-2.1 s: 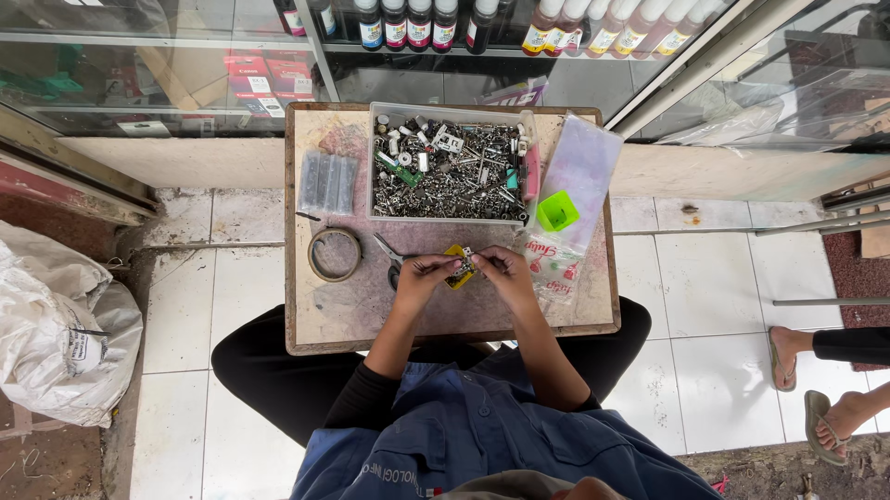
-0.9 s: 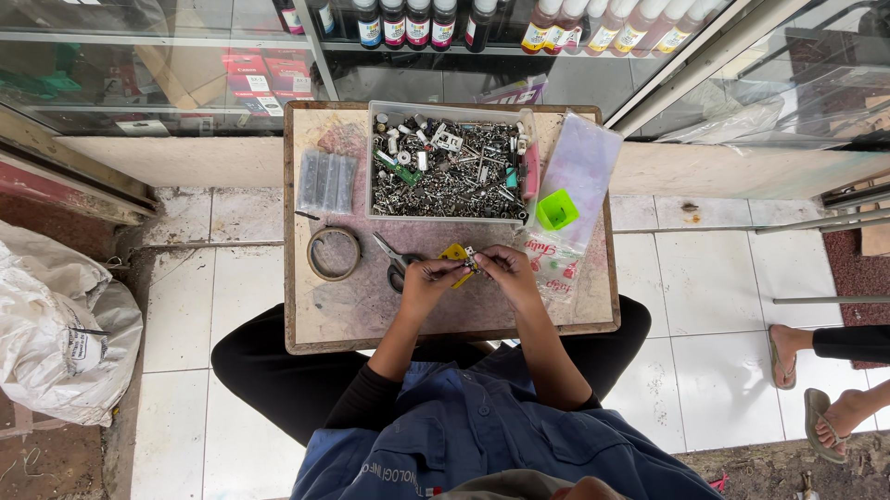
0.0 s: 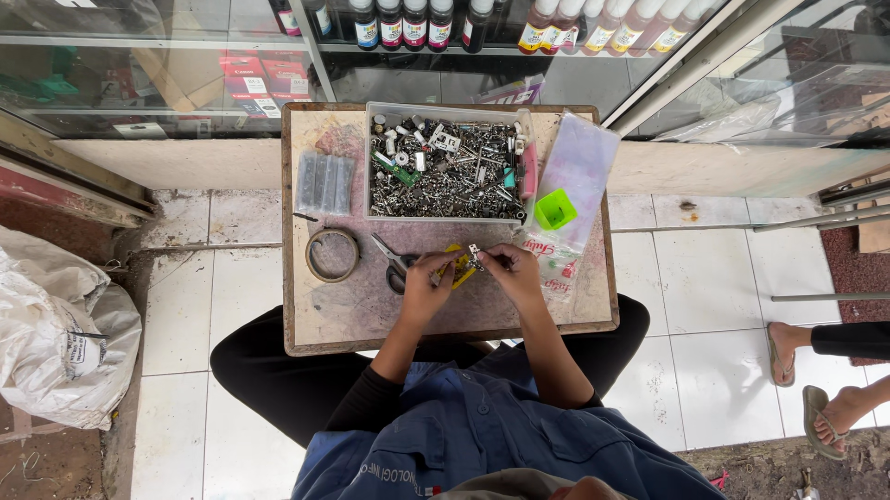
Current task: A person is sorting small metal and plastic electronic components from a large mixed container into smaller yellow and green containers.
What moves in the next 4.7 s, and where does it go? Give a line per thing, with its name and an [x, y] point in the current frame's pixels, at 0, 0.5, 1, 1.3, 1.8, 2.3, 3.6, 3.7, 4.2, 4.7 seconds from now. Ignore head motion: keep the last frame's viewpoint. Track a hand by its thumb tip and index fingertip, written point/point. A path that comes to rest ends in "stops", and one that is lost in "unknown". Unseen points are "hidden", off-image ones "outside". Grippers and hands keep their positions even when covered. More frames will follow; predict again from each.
left hand: [452, 260]/[460, 249] [459, 262]/[458, 261] [460, 263]/[461, 261] [458, 265]/[457, 261] [460, 265]/[465, 250] [468, 270]/[467, 267] [459, 264]/[457, 254] [459, 261]/[457, 260] [458, 261]/[457, 258] [449, 257]/[446, 254]

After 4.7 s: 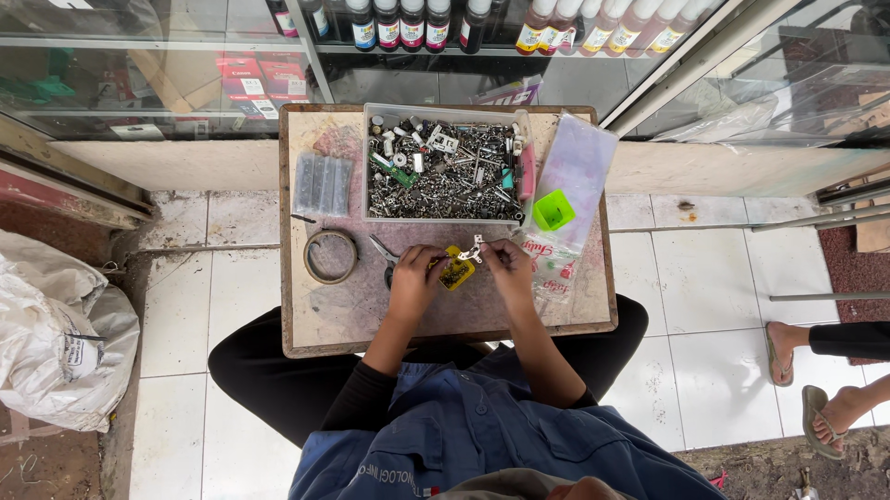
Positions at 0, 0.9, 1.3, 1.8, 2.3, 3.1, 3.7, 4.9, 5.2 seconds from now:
metal bracket with clinging screws: [473, 251] [463, 260] [461, 260] [455, 257] [467, 207] hidden hidden hidden hidden
clump of small metal parts: hidden hidden hidden hidden hidden [459, 206] [463, 273] [480, 263] [476, 261]
left hand: [446, 257]/[443, 255] [458, 260]/[458, 256] [454, 256]/[454, 255] [441, 252]/[444, 251] [413, 243]/[412, 240] [421, 257]/[432, 256] [459, 265]/[454, 258] [480, 275]/[472, 255] [470, 270]/[466, 256]
right hand: [482, 246]/[484, 252] [469, 258]/[472, 262] [469, 255]/[469, 262] [466, 256]/[466, 263] [465, 208]/[472, 206] [467, 199]/[466, 198] [470, 265]/[472, 262] [488, 257]/[488, 258] [489, 256]/[481, 270]

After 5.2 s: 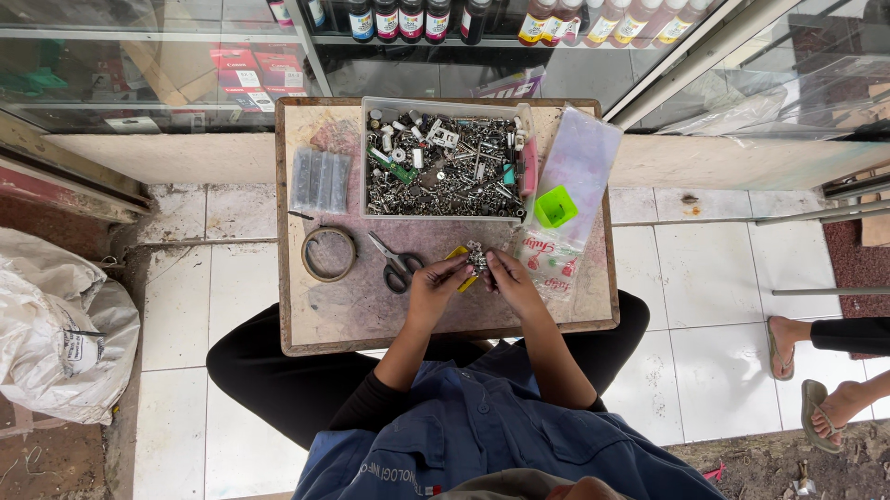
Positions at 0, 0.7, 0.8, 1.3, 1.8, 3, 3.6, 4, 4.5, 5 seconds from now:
clump of small metal parts: [477, 258] [483, 260] [486, 260] [495, 257] [500, 255] [483, 206] [470, 262] [469, 269] hidden hidden
left hand: [471, 268]/[467, 253] [464, 266]/[467, 254] [463, 264]/[467, 254] [453, 250]/[456, 238] [464, 254]/[464, 242] [460, 268]/[463, 255] [465, 260]/[462, 245] [464, 257]/[463, 253] [466, 275]/[459, 264] [453, 267]/[450, 238]
right hand: [490, 254]/[482, 268] [496, 252]/[490, 265] [497, 250]/[492, 265] [507, 246]/[501, 262] [512, 245]/[506, 262] [484, 200]/[492, 220] [478, 249]/[476, 268] [478, 254]/[480, 277] [462, 177]/[466, 190] [538, 261]/[540, 257]

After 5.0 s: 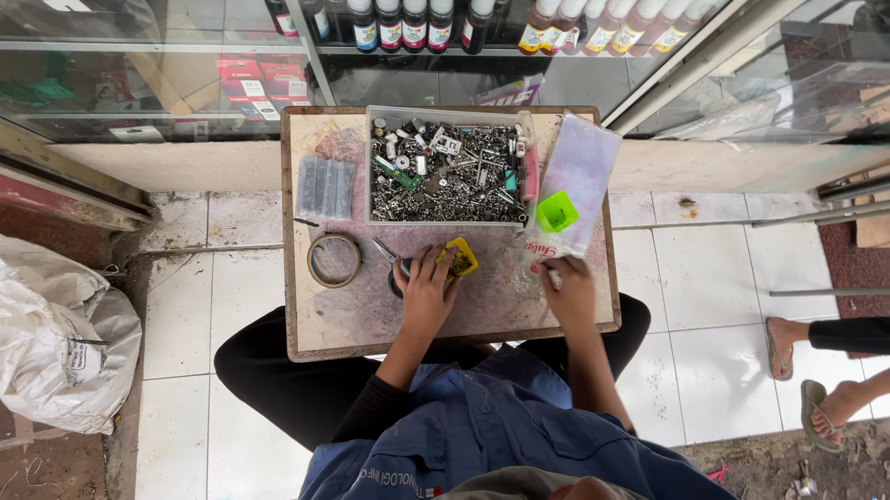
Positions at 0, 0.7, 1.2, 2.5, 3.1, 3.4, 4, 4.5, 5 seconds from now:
clear plastic bag: [542, 275] [555, 267] [553, 260] [503, 286] [435, 240] [400, 259] [378, 267] [387, 267] [394, 266]
left hand: [458, 275]/[455, 246] [456, 282]/[454, 264] [461, 287]/[460, 273] [496, 296]/[499, 272] [445, 263]/[443, 261] [436, 257]/[430, 255] [418, 263]/[418, 286] [415, 262]/[421, 284] [430, 260]/[434, 280]
right hand: [541, 268]/[544, 264] [542, 288]/[555, 286] [561, 274]/[564, 284] [543, 227]/[540, 211] [506, 189]/[499, 169] [440, 259]/[442, 252] [467, 255]/[466, 256] [431, 282]/[429, 273] [438, 267]/[435, 270]

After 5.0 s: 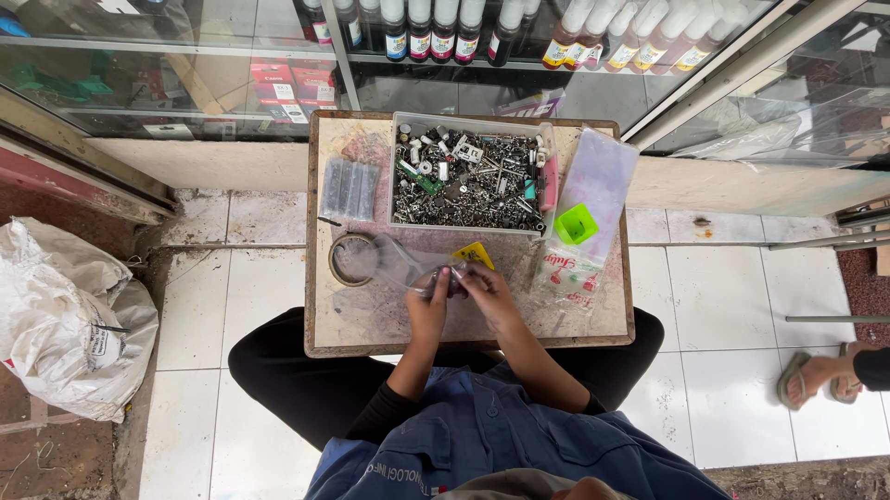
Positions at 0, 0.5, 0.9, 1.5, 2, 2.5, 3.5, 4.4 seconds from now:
clear plastic bag: [414, 268] [426, 264] [434, 263] [444, 259] stops
left hand: [450, 264]/[453, 284] [463, 271]/[459, 263] [467, 266]/[463, 263] [478, 298]/[457, 269] [431, 271]/[441, 252] [443, 287]/[459, 266] stops
right hand: [457, 271]/[454, 274] [444, 290]/[452, 253] [446, 294]/[452, 257] [453, 275]/[460, 269] [470, 282]/[468, 269] [473, 261]/[478, 282] [466, 276]/[453, 256] [475, 280]/[452, 253]

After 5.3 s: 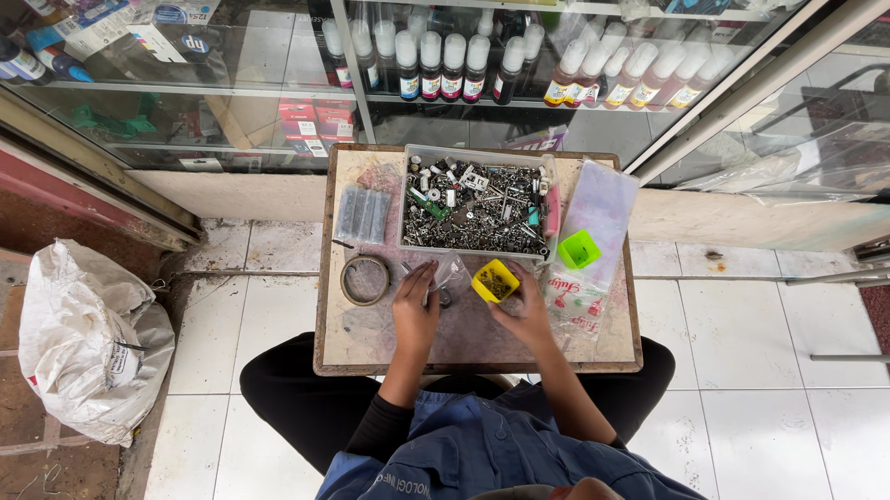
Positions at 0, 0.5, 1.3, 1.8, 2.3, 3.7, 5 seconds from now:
yellow plastic cup: [495, 282] [478, 301] [484, 282] [486, 280] [483, 285] [481, 253] [491, 228]
clear plastic bag: [448, 275] [460, 273] [465, 268] [462, 268] [463, 263] [462, 282] [465, 272]
left hand: [432, 286]/[436, 263] [447, 289]/[459, 267] [456, 280]/[459, 275] [462, 292]/[461, 271] [449, 279]/[455, 267] [459, 266]/[456, 265] [449, 262]/[450, 256]
right hand: [489, 304]/[509, 263] [482, 327]/[501, 267] [480, 303]/[493, 258] [485, 303]/[495, 258] [480, 307]/[493, 262] [482, 280]/[479, 233] [495, 260]/[495, 202]

